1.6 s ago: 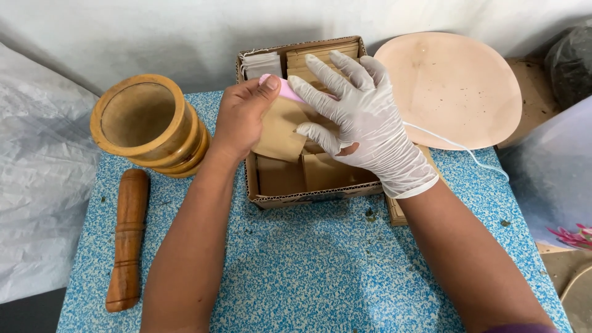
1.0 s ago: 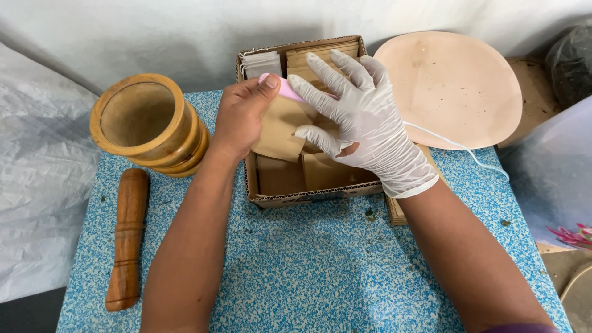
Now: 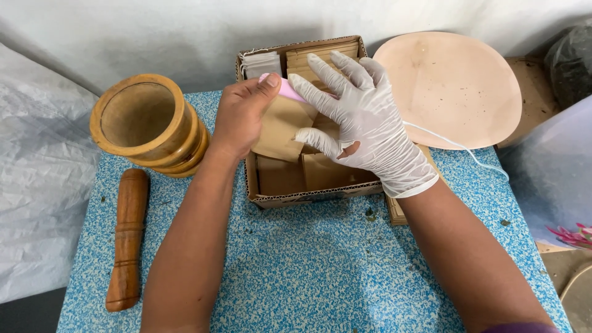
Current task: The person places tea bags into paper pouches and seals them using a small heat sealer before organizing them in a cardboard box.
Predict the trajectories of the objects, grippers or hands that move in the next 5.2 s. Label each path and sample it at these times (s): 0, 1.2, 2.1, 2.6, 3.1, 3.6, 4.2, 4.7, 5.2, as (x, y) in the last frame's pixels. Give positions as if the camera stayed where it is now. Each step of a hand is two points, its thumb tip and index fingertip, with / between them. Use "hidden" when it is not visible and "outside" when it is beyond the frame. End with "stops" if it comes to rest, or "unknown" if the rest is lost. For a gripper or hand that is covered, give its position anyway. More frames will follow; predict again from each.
pink heat sealer: (298, 93) (298, 92) (297, 92) (296, 92) (304, 82) (306, 82) (323, 84) (326, 84) (328, 83)
brown paper pouch: (281, 130) (281, 129) (282, 130) (282, 129) (280, 120) (280, 119) (290, 109) (285, 128) (284, 114)
left hand: (276, 75)/(253, 108) (276, 77)/(262, 109) (277, 76)/(267, 108) (276, 76)/(271, 106) (275, 62)/(285, 85) (273, 62)/(283, 83) (301, 105)/(286, 67) (285, 114)/(276, 72) (286, 104)/(277, 73)
right hand: (294, 137)/(293, 81) (294, 138)/(292, 81) (294, 141)/(291, 81) (295, 141)/(291, 80) (299, 129)/(301, 69) (297, 133)/(301, 67) (332, 95)/(328, 64) (332, 102)/(339, 57) (330, 101)/(342, 52)

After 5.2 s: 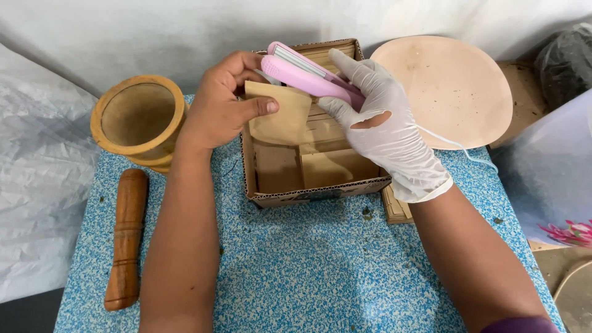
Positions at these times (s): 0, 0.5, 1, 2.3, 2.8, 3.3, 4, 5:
pink heat sealer: (322, 83) (325, 96) (327, 94) (331, 92) (350, 102) (470, 123) (491, 199) (507, 208)
brown paper pouch: (279, 114) (285, 112) (296, 104) (297, 126) stops
left hand: (280, 103)/(272, 73) (276, 105)/(253, 57) (322, 123)/(262, 42) (310, 146)/(272, 39) (315, 97)/(312, 56) (434, 115)/(442, 93) (470, 171)/(484, 169) (395, 131)/(405, 97)
right hand: (324, 100)/(335, 53) (325, 109)/(328, 76) (326, 106)/(335, 71) (328, 110)/(343, 59) (348, 121)/(358, 67) (459, 143)/(480, 102) (472, 212)/(505, 186) (412, 132)/(425, 105)

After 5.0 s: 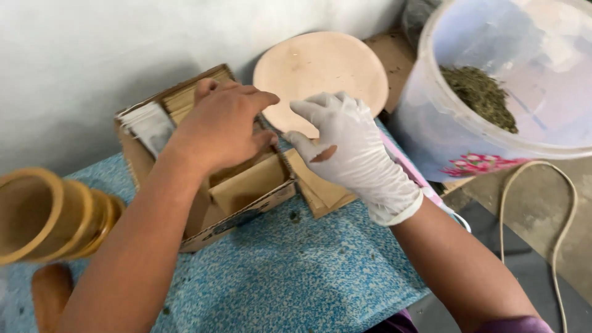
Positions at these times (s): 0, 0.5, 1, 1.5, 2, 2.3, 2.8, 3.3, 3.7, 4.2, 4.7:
brown paper pouch: (191, 164) (191, 164) (179, 153) (220, 147) (224, 152) (235, 157) (232, 166) (214, 154) (219, 154) (224, 157) hidden
brown paper pouch: (248, 185) (248, 185) (248, 185) (248, 185) (248, 185) (248, 185) (241, 187) (224, 166) (229, 171) (233, 174) (233, 178)
stack of brown paper pouches: (190, 106) (190, 106) (190, 106) (190, 106) (190, 106) (190, 106) (190, 106) (201, 120) (203, 123) stops
left hand: (272, 140)/(273, 106) (198, 181)/(167, 128) (207, 189)/(147, 125) (196, 157)/(198, 131) (226, 203)/(175, 141) (225, 207)/(166, 143) (215, 208)/(171, 140) (205, 179)/(185, 121) (209, 185)/(190, 121) (220, 187)/(202, 135) (176, 120)/(170, 141)
right hand: (288, 136)/(290, 109) (188, 150)/(169, 122) (188, 148)/(171, 114) (239, 136)/(206, 91) (232, 146)/(219, 134) (253, 152)/(237, 139) (258, 194)/(251, 154) (244, 154)/(235, 134) (247, 180)/(195, 95) (249, 188)/(204, 119) (240, 186)/(198, 121)

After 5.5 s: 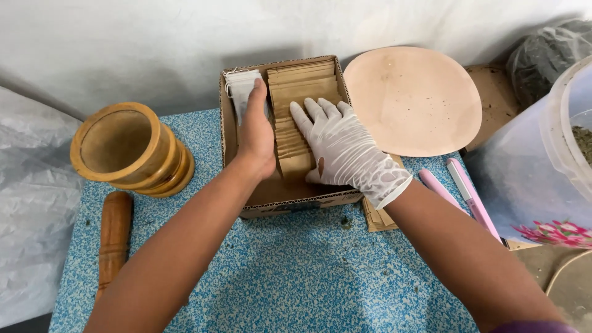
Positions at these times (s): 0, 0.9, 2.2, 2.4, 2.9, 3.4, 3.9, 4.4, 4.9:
brown paper pouch: (303, 166) (304, 164) (304, 151) (306, 153) (312, 159) (312, 164) (314, 164) (315, 168) (316, 172)
left hand: (273, 76)/(250, 90) (277, 67)/(265, 78) (300, 158)/(269, 114) (304, 165)/(268, 114) (309, 168)/(266, 109) (307, 173)/(273, 115) (301, 176)/(300, 130) (297, 171)/(302, 134) (300, 172)/(295, 121)
right hand: (310, 178)/(292, 101) (300, 180)/(296, 101) (312, 172)/(297, 98) (314, 171)/(299, 94) (323, 175)/(312, 99) (323, 181)/(312, 103) (326, 167)/(311, 113) (325, 167)/(315, 114) (324, 171)/(314, 110)

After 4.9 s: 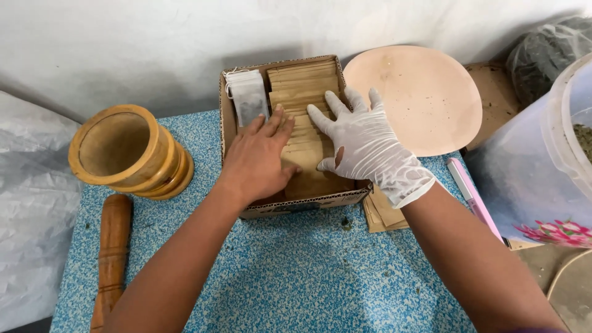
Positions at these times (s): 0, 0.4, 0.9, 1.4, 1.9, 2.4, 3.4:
stack of brown paper pouches: (306, 106) (307, 108) (305, 107) (305, 108) (303, 107) (292, 114) (292, 114)
left hand: (296, 171)/(291, 120) (289, 176)/(292, 127) (292, 174)/(294, 118) (291, 175)/(289, 121) (275, 145)/(261, 97) (242, 90)/(239, 77) (230, 84)/(234, 86)
right hand: (321, 170)/(310, 108) (321, 174)/(310, 107) (323, 165)/(313, 103) (320, 170)/(311, 111) (303, 162)/(295, 107) (272, 95)/(267, 86) (258, 86)/(255, 87)

